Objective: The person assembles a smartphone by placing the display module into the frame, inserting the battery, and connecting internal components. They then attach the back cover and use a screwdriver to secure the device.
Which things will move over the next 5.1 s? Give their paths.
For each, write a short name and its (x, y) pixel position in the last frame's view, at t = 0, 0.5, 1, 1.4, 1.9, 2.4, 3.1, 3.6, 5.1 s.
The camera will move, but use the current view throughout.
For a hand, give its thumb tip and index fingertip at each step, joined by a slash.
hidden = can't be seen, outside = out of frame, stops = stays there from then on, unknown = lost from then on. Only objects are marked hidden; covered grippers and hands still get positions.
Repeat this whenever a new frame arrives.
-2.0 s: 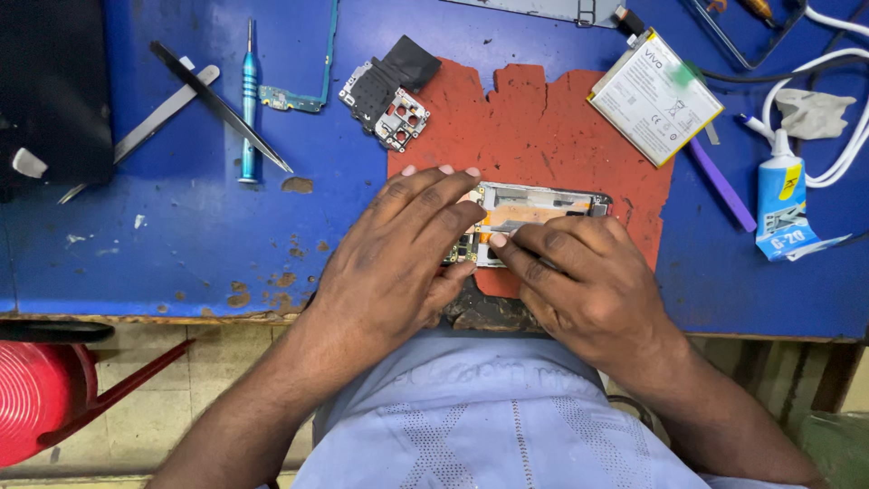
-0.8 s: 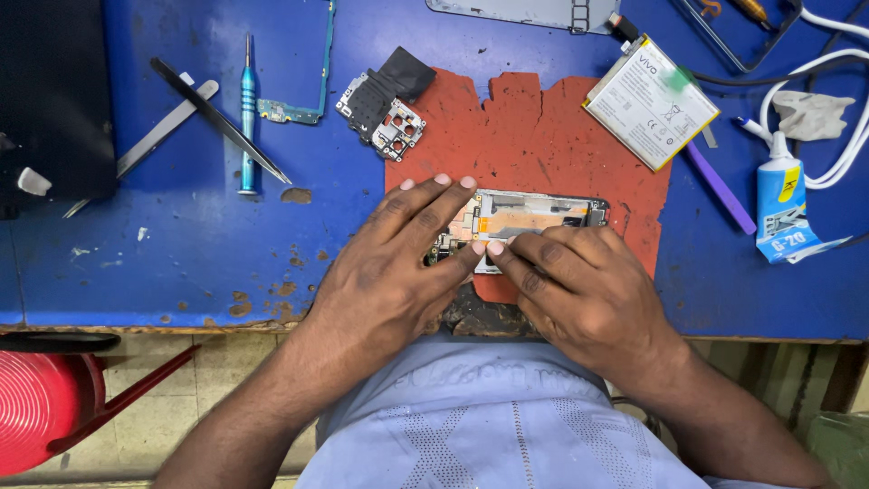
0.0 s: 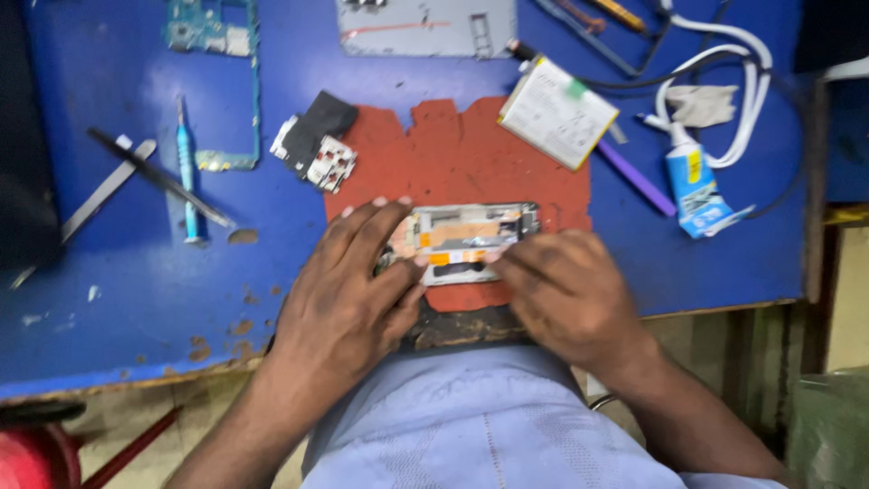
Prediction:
left hand: (416, 295)/(412, 267) (418, 296)/(411, 266) (417, 298)/(412, 267) (418, 297)/(411, 268) (418, 294)/(409, 270) (418, 296)/(413, 265) (420, 295)/(412, 263) (419, 299)/(411, 265) (439, 310)/(431, 264)
right hand: (513, 289)/(494, 257) (503, 285)/(481, 254) (484, 297)/(462, 261) (475, 303)/(445, 269) (473, 297)/(440, 261) (464, 304)/(438, 266) (464, 311)/(446, 273) (451, 313)/(440, 272) (524, 246)/(517, 235)

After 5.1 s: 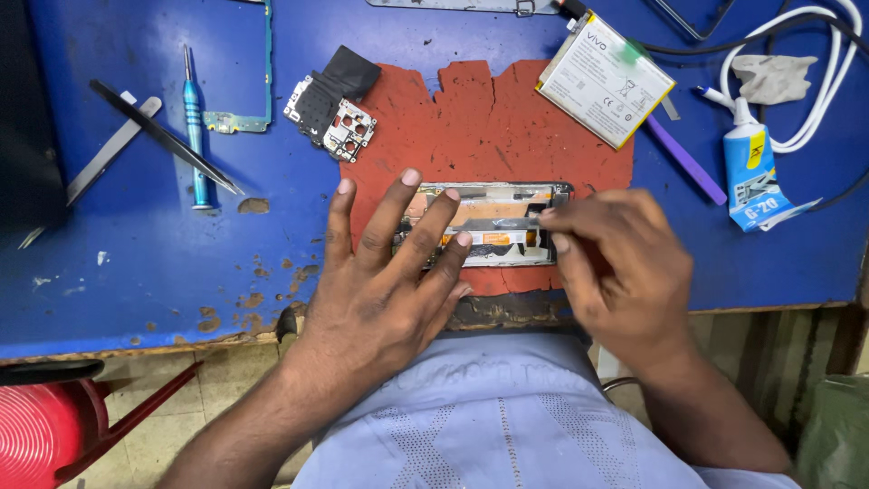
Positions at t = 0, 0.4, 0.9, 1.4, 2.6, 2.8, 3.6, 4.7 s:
white Vivo phone battery: (606, 79) (606, 79) (606, 79) (606, 79) (606, 79) (606, 79) (500, 247) (496, 217)
left hand: (461, 293)/(456, 244) (462, 291)/(455, 243) (462, 291)/(455, 244) (453, 289)/(452, 244) (466, 283)/(471, 261) (463, 284)/(467, 265) (460, 295)/(465, 276) (454, 290)/(468, 263)
right hand: (559, 231)/(553, 218) (534, 217)/(544, 204) (543, 256)/(543, 245) (519, 266)/(516, 244) (513, 280)/(521, 262) (572, 175)/(592, 136) (536, 269)/(555, 252) (531, 255)/(526, 228)

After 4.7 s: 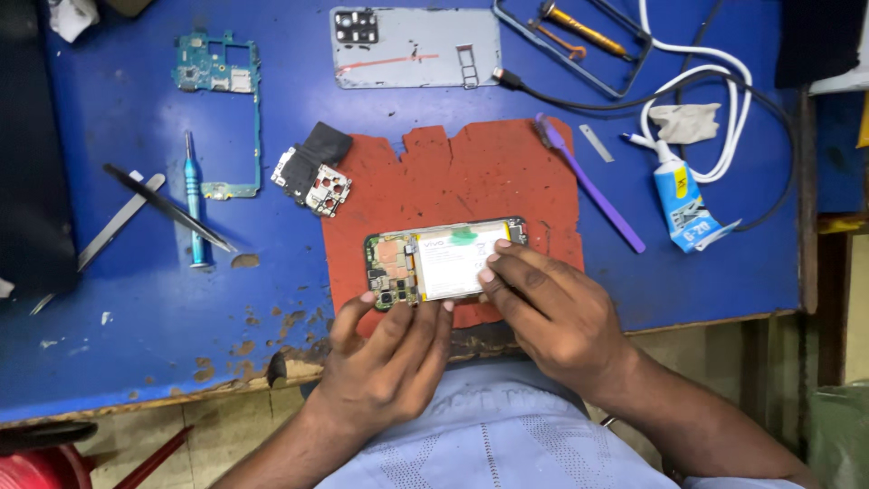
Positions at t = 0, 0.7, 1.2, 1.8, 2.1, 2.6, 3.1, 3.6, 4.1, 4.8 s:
left hand: (434, 331)/(444, 306) (411, 338)/(428, 311) (445, 302)/(439, 247) (450, 294)/(452, 226) (451, 292)/(454, 214) (407, 289)/(383, 219) (409, 304)/(410, 253) (413, 307)/(408, 252) (410, 312)/(403, 261) (407, 314)/(395, 267)
right hand: (497, 293)/(488, 270) (493, 300)/(481, 275) (482, 306)/(480, 275) (483, 303)/(480, 271) (484, 300)/(489, 276) (487, 300)/(487, 271) (484, 305)/(485, 273) (486, 303)/(487, 269) (493, 303)/(504, 273) (442, 281)/(413, 257)

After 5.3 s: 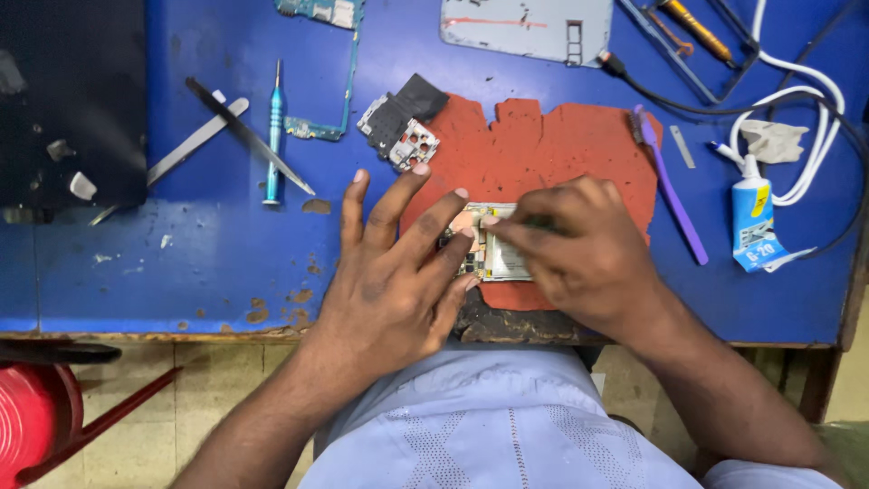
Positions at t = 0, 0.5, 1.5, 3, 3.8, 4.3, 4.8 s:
white Vivo phone battery: (534, 243) (524, 241) (534, 240) (544, 240) (546, 241) (550, 236) (530, 249)
left hand: (466, 284)/(463, 237) (462, 282)/(461, 236) (442, 282)/(461, 235) (518, 280)/(528, 221) (486, 282)/(518, 230) (486, 276)/(497, 239) (416, 160)/(388, 81)
right hand: (526, 246)/(495, 226) (512, 256)/(481, 230) (556, 239)/(553, 213) (551, 283)/(554, 270) (546, 282)/(566, 272) (548, 280)/(575, 227) (547, 272)/(581, 240)

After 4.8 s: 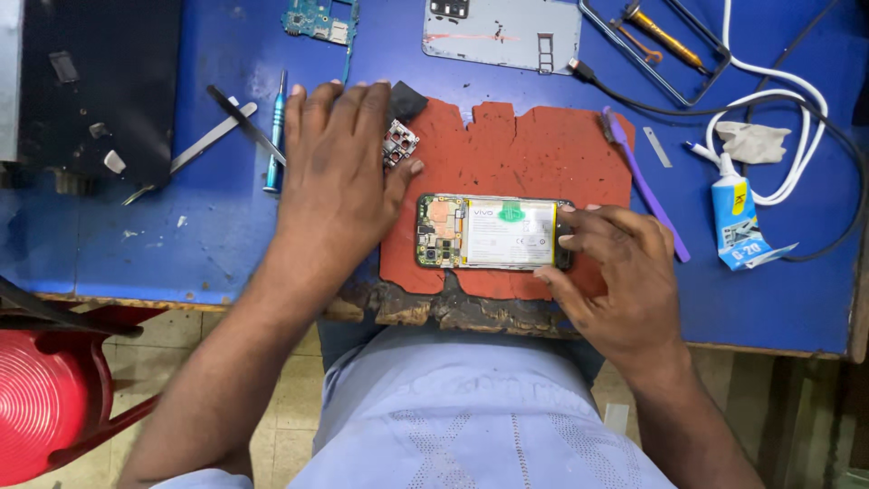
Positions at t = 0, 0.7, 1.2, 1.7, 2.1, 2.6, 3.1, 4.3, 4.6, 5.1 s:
motherboard cover plate with black flap: (394, 130) (494, 235) (475, 243) (465, 242) (467, 245) (470, 244) (475, 245) (494, 234) (450, 177) (382, 155)
blue-grey hollow phone frame: (654, 38) (654, 38) (654, 38) (654, 38) (654, 38) (654, 38) (670, 66) (669, 130) (649, 158) (521, 219)
left hand: (411, 161)/(384, 88) (505, 279)/(545, 228) (468, 303)/(452, 199) (425, 250)/(432, 191) (436, 274)/(448, 213) (441, 278)/(453, 211) (444, 279)/(461, 211) (489, 260)/(491, 229) (445, 188)/(439, 179) (374, 182)/(367, 156)
right hand: (538, 271)/(568, 238) (504, 289)/(519, 225) (483, 291)/(488, 230) (467, 295)/(463, 222) (468, 294)/(463, 229) (479, 286)/(479, 220) (686, 62)/(689, 41) (763, 138)/(699, 156) (716, 175)/(657, 160) (529, 284)/(547, 234)

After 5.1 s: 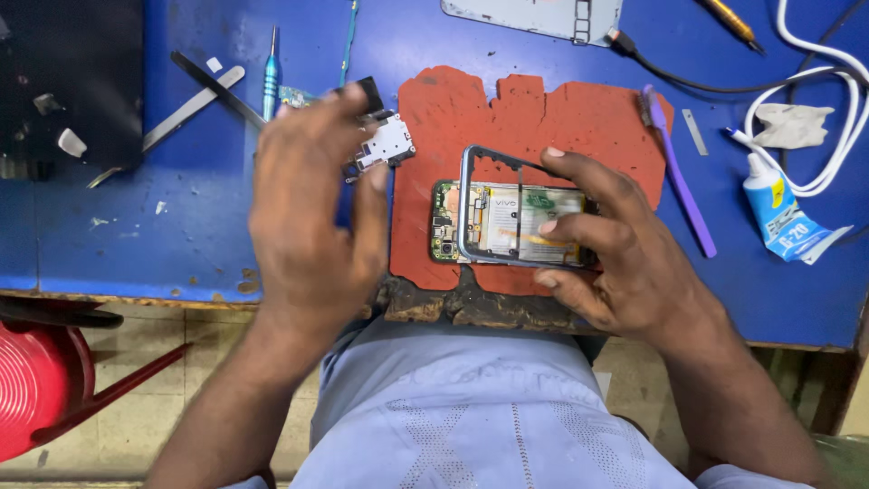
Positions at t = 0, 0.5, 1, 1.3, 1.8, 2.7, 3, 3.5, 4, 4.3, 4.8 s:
blue-grey hollow phone frame: (535, 208) (512, 214) (512, 212) (507, 213) (537, 212) (548, 214) stops
left hand: (373, 165)/(365, 135) (415, 282)/(433, 251) (426, 293)/(449, 258) (445, 301)/(468, 256) (461, 292)/(470, 259) (457, 294)/(473, 253) (459, 294)/(472, 254) (462, 291)/(473, 252) stops
right hand: (536, 275)/(560, 223) (518, 283)/(520, 244) (520, 281)/(513, 250) (521, 278)/(511, 249) (519, 287)/(512, 247) stops

